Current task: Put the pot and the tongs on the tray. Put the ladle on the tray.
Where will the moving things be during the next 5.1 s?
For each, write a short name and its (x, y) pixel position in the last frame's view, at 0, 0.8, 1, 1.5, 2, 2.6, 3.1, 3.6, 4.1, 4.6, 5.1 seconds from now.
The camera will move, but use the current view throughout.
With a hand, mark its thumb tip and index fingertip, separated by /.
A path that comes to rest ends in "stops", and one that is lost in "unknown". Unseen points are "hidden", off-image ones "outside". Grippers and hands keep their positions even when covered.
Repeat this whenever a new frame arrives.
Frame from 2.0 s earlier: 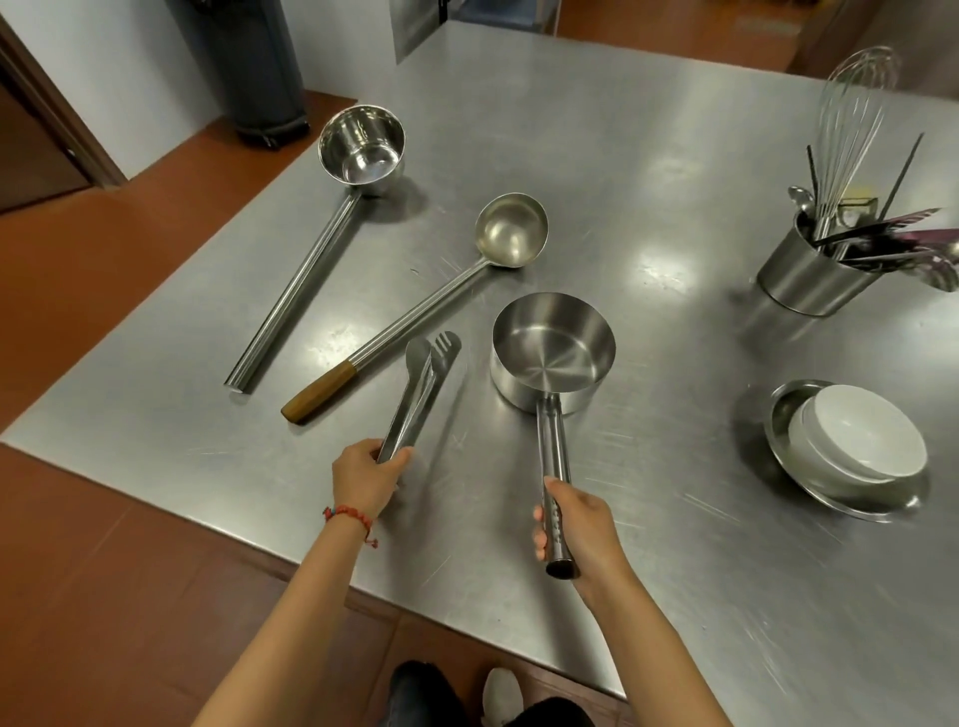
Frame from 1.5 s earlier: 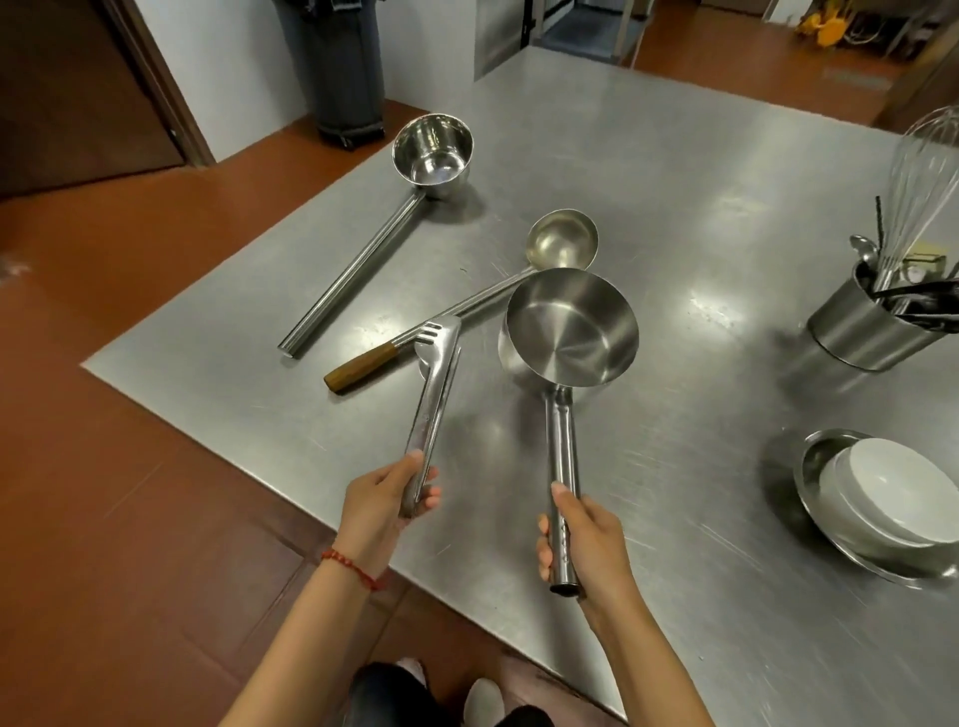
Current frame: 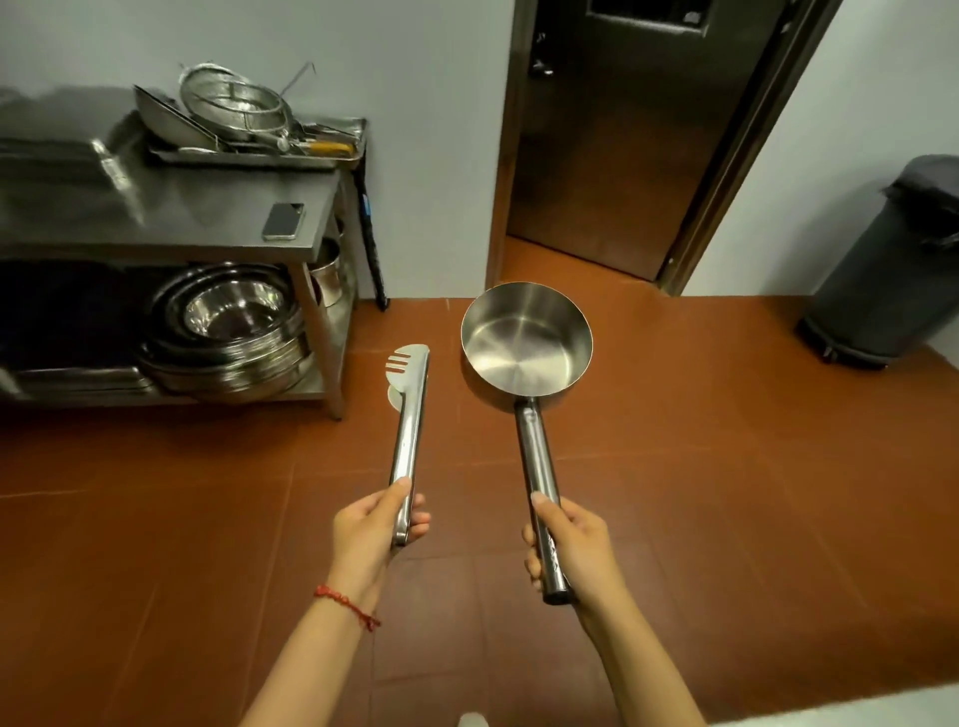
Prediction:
small steel saucepan: (526, 354) (427, 107) (426, 92) (394, 50) (320, 24) (268, 18) (262, 36) (265, 34) (273, 25) (270, 34) hidden
steel serving tongs: (408, 435) (374, 185) (379, 168) (358, 120) (293, 88) (251, 91) (243, 90) (258, 107) (261, 109) (261, 109) hidden
left hand: (409, 478)/(416, 490) (377, 206)/(382, 213) (382, 185)/(388, 193) (365, 134)/(372, 139) (305, 98)/(310, 104) (263, 94)/(272, 101) (262, 91)/(268, 99) (269, 99)/(275, 110) (277, 94)/(264, 96) (261, 139)/(234, 135) (270, 244)/(250, 257)
right hand: (527, 498)/(532, 523) (442, 210)/(447, 220) (442, 182)/(446, 190) (414, 127)/(420, 136) (347, 94)/(354, 103) (297, 81)/(302, 87) (285, 89)/(289, 99) (289, 85)/(292, 90) (292, 67)/(285, 66) (266, 112)/(246, 106) (232, 198)/(196, 203)

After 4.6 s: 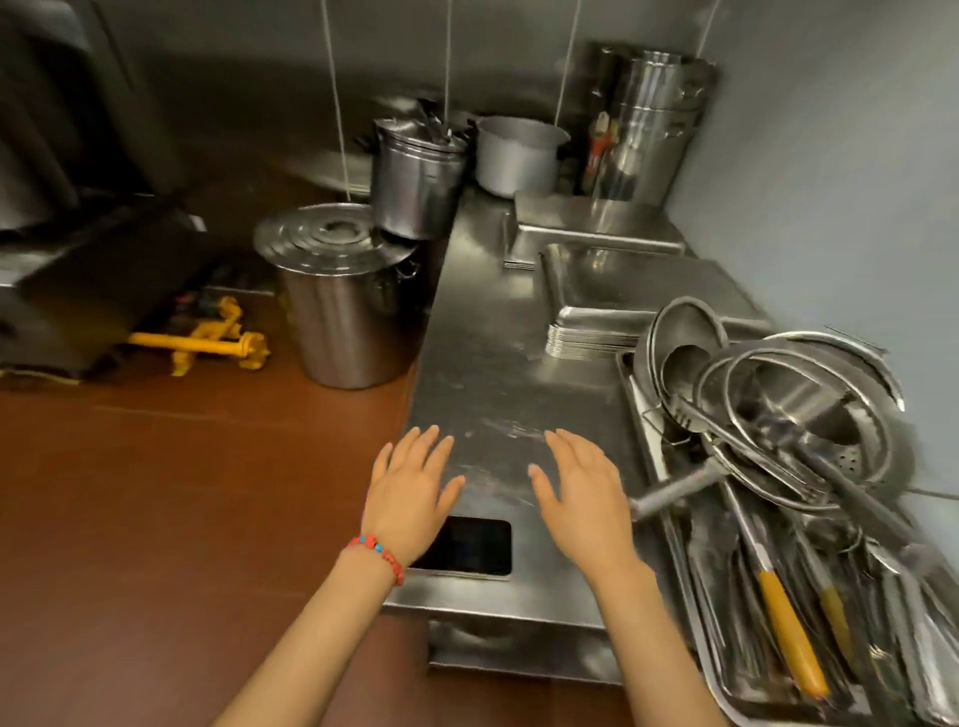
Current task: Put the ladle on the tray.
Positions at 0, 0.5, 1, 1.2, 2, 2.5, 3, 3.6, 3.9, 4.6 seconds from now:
left hand: (460, 468)/(450, 425) (20, 535)/outside outside outside outside unknown
right hand: (531, 462)/(546, 424) (115, 457)/(119, 417) outside outside outside unknown

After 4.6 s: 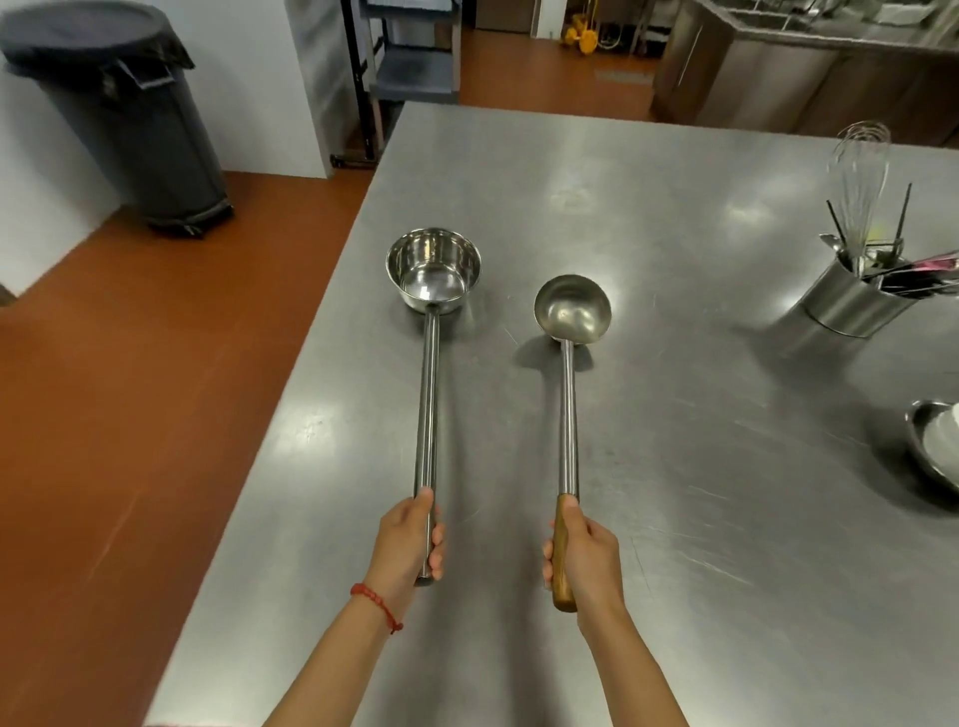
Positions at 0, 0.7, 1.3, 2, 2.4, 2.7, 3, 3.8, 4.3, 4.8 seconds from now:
long all-steel ladle with deep cup: (429, 390) (131, 493) outside outside hidden hidden hidden hidden hidden hidden
ladle with wooden handle: (568, 427) (343, 442) outside outside outside outside hidden hidden hidden hidden
left hand: (427, 486)/(442, 515) (167, 653)/(196, 677) outside outside unknown
right hand: (565, 494)/(544, 524) (367, 542)/(367, 591) outside outside outside outside outside unknown

